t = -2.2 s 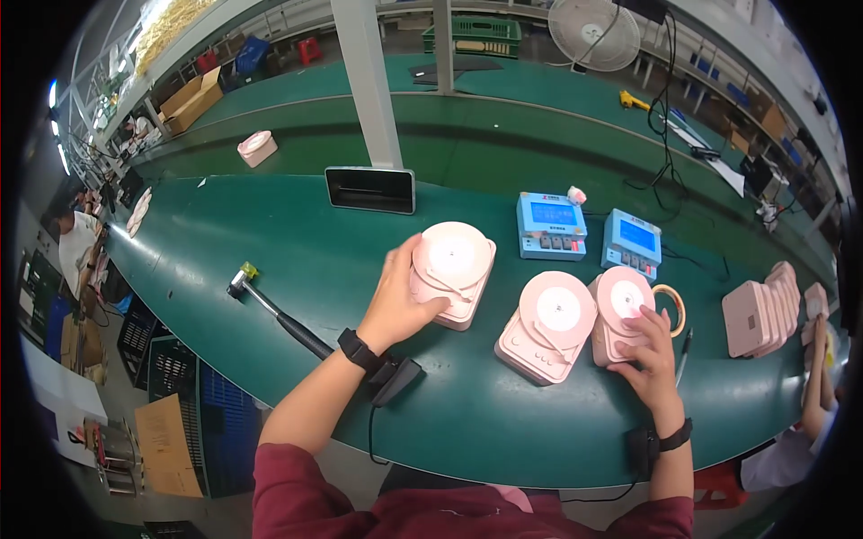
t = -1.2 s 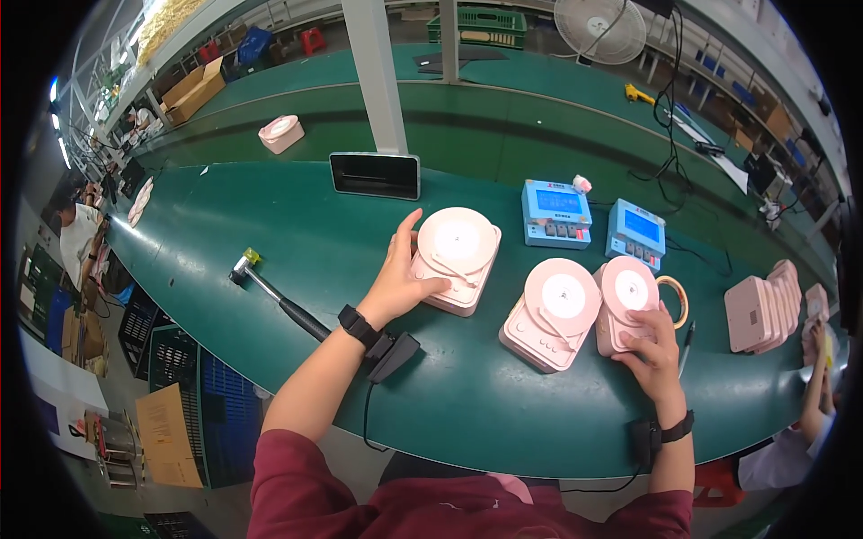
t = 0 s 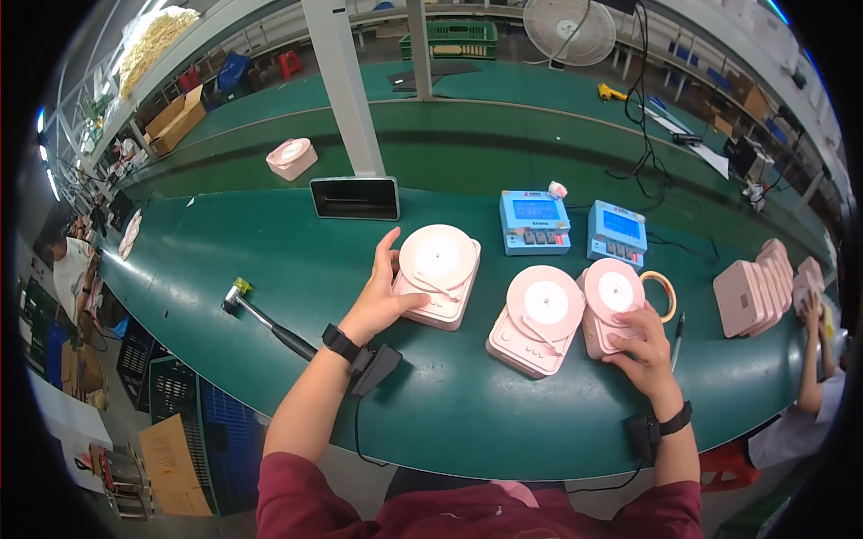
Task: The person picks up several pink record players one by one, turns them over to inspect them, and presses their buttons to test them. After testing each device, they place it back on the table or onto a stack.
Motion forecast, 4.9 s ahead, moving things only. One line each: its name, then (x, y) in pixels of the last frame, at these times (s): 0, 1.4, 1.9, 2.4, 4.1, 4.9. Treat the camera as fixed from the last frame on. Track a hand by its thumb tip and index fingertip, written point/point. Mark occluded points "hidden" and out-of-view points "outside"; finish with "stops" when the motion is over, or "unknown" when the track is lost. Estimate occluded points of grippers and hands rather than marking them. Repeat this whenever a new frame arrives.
pink record player: (611, 306) (721, 292) (726, 301) stops
left hand: (427, 301)/(396, 230) (397, 292)/(398, 240) stops
right hand: (606, 363)/(614, 342) (732, 314)/(736, 304) (747, 316)/(746, 306) (727, 313)/(744, 324) stops

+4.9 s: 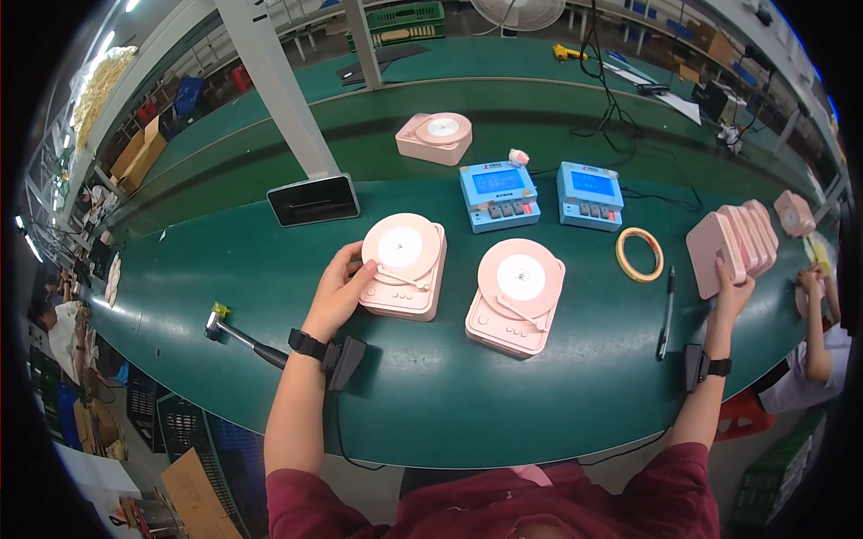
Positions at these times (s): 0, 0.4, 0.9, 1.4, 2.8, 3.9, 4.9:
pink record player: (403, 265) (401, 265) (392, 267) (399, 268) (725, 269) stops
pink record player: (434, 137) (434, 137) (434, 137) (434, 137) (434, 137) (479, 196) (400, 312)
left hand: (374, 263)/(372, 245) (369, 261)/(371, 247) (362, 263)/(360, 249) (363, 270)/(357, 257) (408, 292)/(406, 276) (433, 261)/(440, 259) (391, 244)/(418, 248)
right hand: (721, 258)/(736, 268) (720, 258)/(736, 268) (720, 255)/(737, 262) (714, 248)/(756, 234) (694, 182)/(723, 144) (536, 220)/(496, 139) (453, 323)/(387, 284)

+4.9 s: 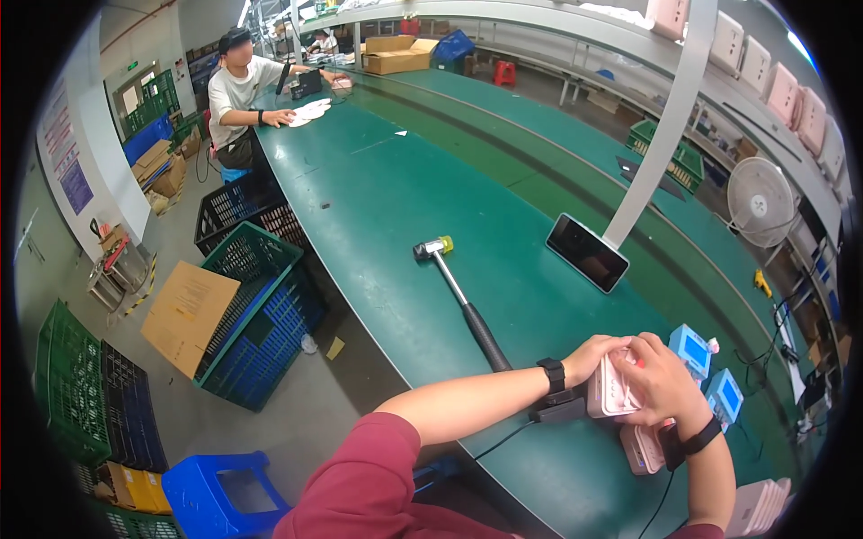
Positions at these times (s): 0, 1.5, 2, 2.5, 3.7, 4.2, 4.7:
pink record player: (647, 446) (660, 435) stops
pink record player: (619, 385) (623, 398) (630, 395) (633, 389) (604, 360) (605, 359) (610, 343)
left hand: (624, 335)/(633, 351) (623, 387)/(622, 356) (614, 433)/(639, 370) (614, 434)/(644, 378) (582, 323)/(634, 367) (596, 329)/(633, 369) (623, 355)/(626, 347)
right hand: (622, 416)/(616, 360) (639, 482)/(645, 463) (640, 482)/(647, 460) (640, 479)/(647, 459) (632, 479)/(639, 460) (631, 481)/(637, 461) (641, 468)/(700, 429)

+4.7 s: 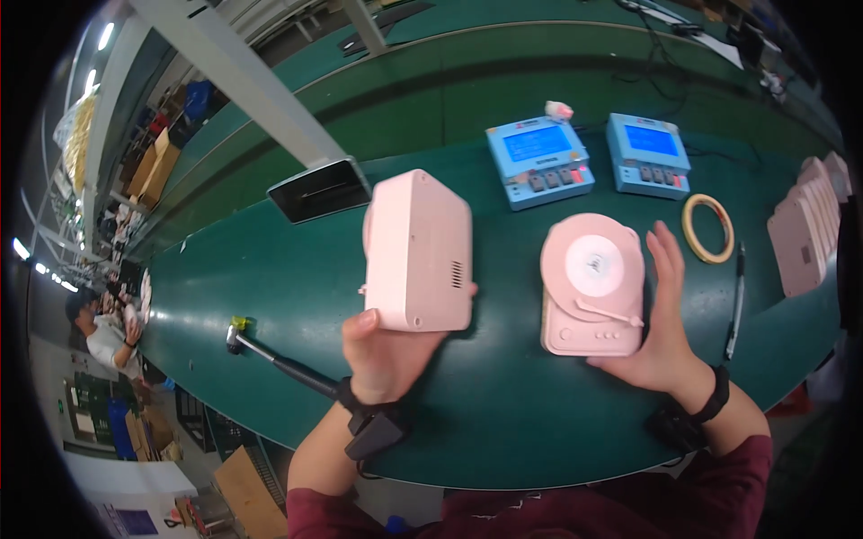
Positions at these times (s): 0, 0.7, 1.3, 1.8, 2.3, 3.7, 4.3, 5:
pink record player: (592, 286) (583, 274) (601, 266) (598, 258) (597, 260) (589, 271) stops
pink record player: (417, 252) (480, 293) (498, 291) (493, 289) (491, 289) (481, 291) stops
left hand: (372, 313)/(427, 246) (443, 312)/(421, 257) (469, 296)/(442, 245) (466, 293)/(440, 240) (463, 293)/(439, 240) (444, 298)/(426, 249) stops
right hand: (600, 343)/(640, 246) (615, 316)/(624, 234) (643, 299)/(638, 225) (640, 288)/(637, 222) (640, 288)/(639, 229) (621, 305)/(625, 236) (621, 303)/(627, 230) (622, 305)/(627, 228)

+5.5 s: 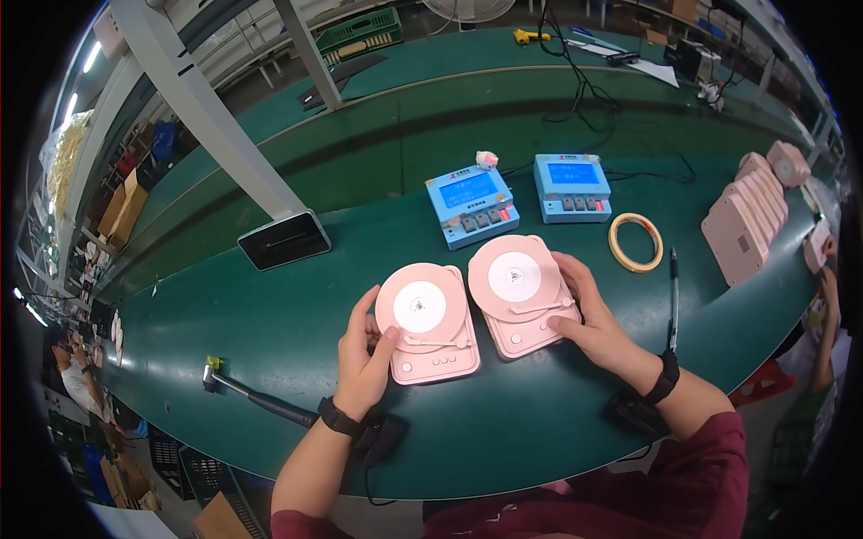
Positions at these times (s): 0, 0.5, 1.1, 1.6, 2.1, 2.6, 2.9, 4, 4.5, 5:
right hand: (551, 325)/(554, 253) (550, 329)/(544, 262) (549, 329)/(543, 275) (542, 368)/(521, 345) stops

